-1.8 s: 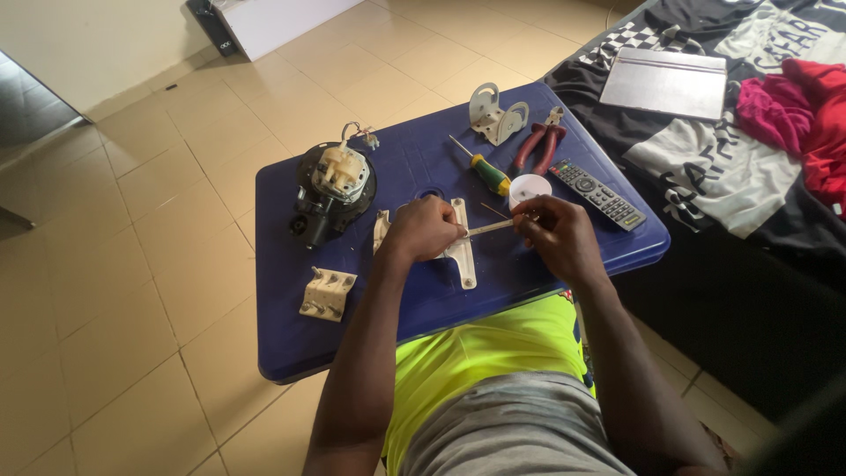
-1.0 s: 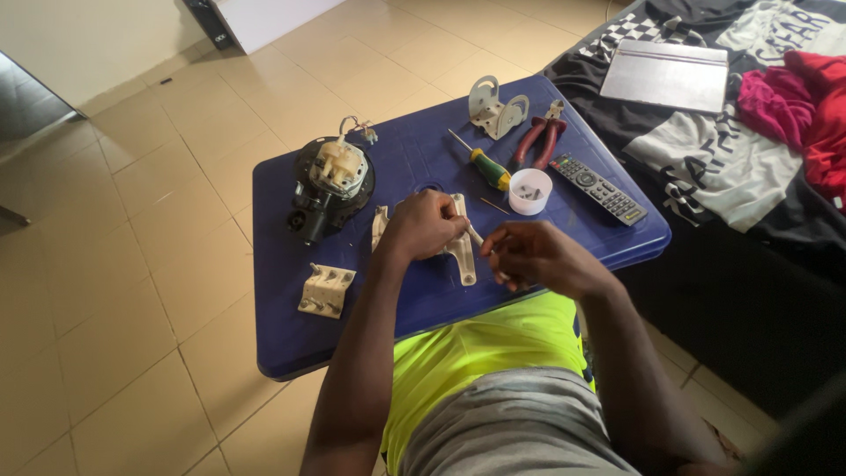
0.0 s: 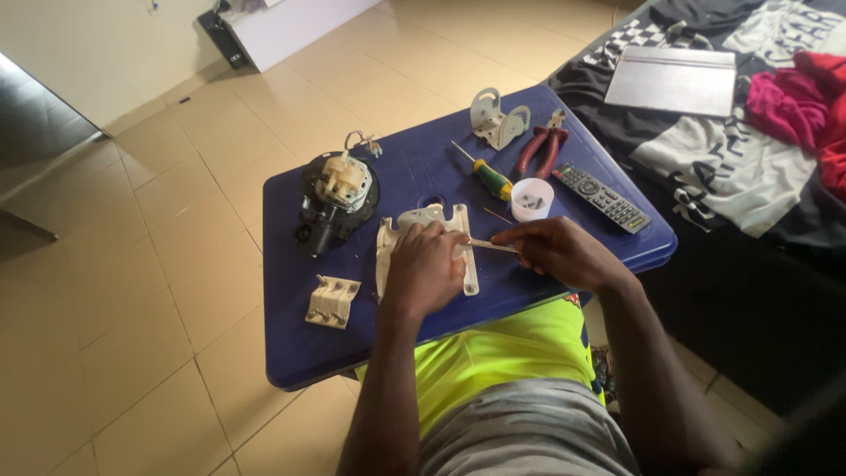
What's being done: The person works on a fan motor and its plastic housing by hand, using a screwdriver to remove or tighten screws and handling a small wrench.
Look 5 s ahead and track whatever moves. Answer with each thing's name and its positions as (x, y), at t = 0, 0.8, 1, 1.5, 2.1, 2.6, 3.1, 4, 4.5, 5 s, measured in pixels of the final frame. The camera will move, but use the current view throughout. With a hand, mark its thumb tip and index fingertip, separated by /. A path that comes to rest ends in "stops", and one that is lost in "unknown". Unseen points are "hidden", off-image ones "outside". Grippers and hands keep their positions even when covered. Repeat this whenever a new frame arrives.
small silver wrench: (497, 247) (465, 269) (476, 258) (497, 241) (496, 225) (497, 224) (499, 223) (496, 262) (484, 267) (500, 235)
right hand: (520, 253)/(495, 244) (467, 285)/(462, 284) (486, 277)/(476, 276) (517, 229)/(502, 236) (520, 204)/(507, 213) (516, 208)/(510, 205) (517, 208)/(513, 205) (508, 269)/(506, 266) (495, 280)/(485, 279) (521, 222)/(515, 224)

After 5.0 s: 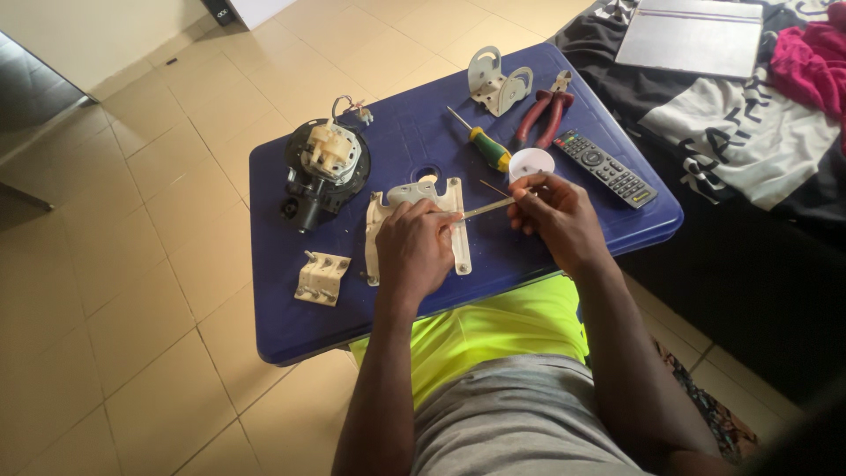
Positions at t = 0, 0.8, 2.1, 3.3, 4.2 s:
small silver wrench: (494, 206) (472, 241) (491, 202) (493, 200) (462, 247)
right hand: (517, 192)/(511, 194) (481, 250)/(475, 252) (511, 191)/(505, 189) (513, 191)/(507, 181) (465, 251)/(455, 260)

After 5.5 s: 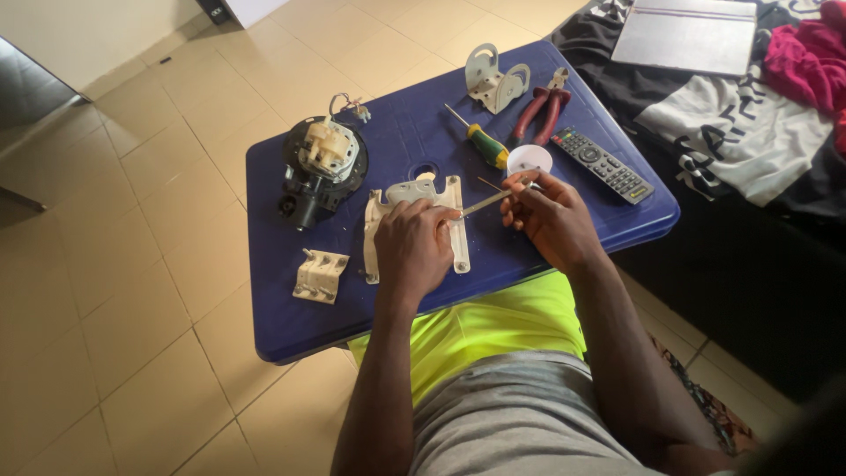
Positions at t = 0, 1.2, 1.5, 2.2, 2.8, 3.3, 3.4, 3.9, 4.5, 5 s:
small silver wrench: (493, 200) (467, 233) (490, 207) (490, 211) (476, 232) (464, 238) (464, 239) (469, 231) (493, 188) (494, 183)
left hand: (445, 224)/(454, 212) (446, 225)/(452, 208) (445, 225)/(455, 208) (444, 226)/(454, 214) (436, 231)/(454, 216) (437, 230)/(453, 216) (436, 231)/(453, 217) (445, 226)/(452, 209) (435, 205)/(426, 169) (421, 181)/(418, 159)
right hand: (519, 186)/(507, 184) (477, 254)/(464, 255) (520, 199)/(506, 211) (508, 204)/(498, 204) (490, 244)/(485, 238) (465, 259)/(468, 253) (462, 260)/(466, 254) (477, 242)/(481, 241) (505, 207)/(495, 172) (504, 203)/(490, 170)

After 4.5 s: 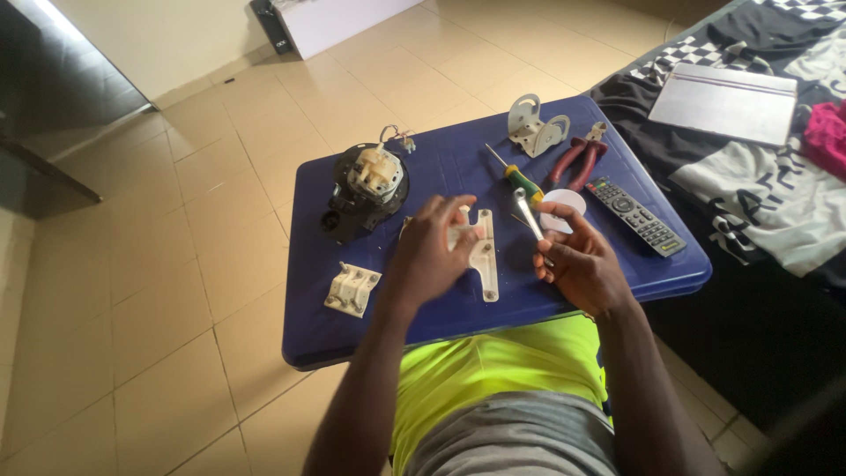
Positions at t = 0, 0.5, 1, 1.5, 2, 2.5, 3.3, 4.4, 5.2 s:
small silver wrench: (533, 225) (534, 221) (536, 218) (539, 224) (550, 220) (551, 220) (551, 221) (551, 245) (551, 249)
left hand: (477, 234)/(472, 200) (464, 211)/(462, 191) (458, 215)/(453, 208) (460, 216)/(463, 211) (458, 204)/(452, 198) (441, 211)/(434, 221) (439, 227)/(433, 248) (427, 253)/(416, 248) (421, 252)/(417, 253)
right hand: (542, 244)/(536, 211) (542, 240)/(531, 209) (547, 236)/(533, 217) (550, 242)/(540, 220) (559, 240)/(547, 218) (560, 240)/(548, 218) (560, 241)/(547, 219) (556, 252)/(558, 242) (555, 252)/(557, 245)

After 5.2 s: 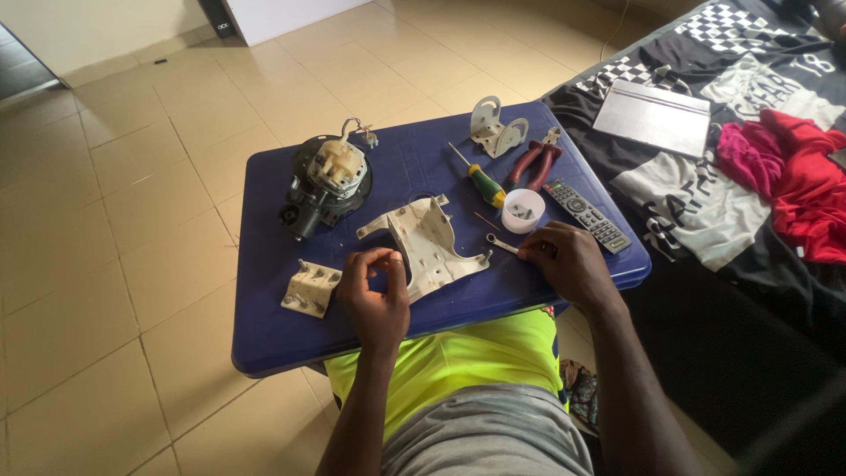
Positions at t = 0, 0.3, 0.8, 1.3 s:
right hand: (523, 255)/(524, 247) (541, 232)/(548, 224) (531, 192)/(529, 189) (528, 206)/(521, 206)

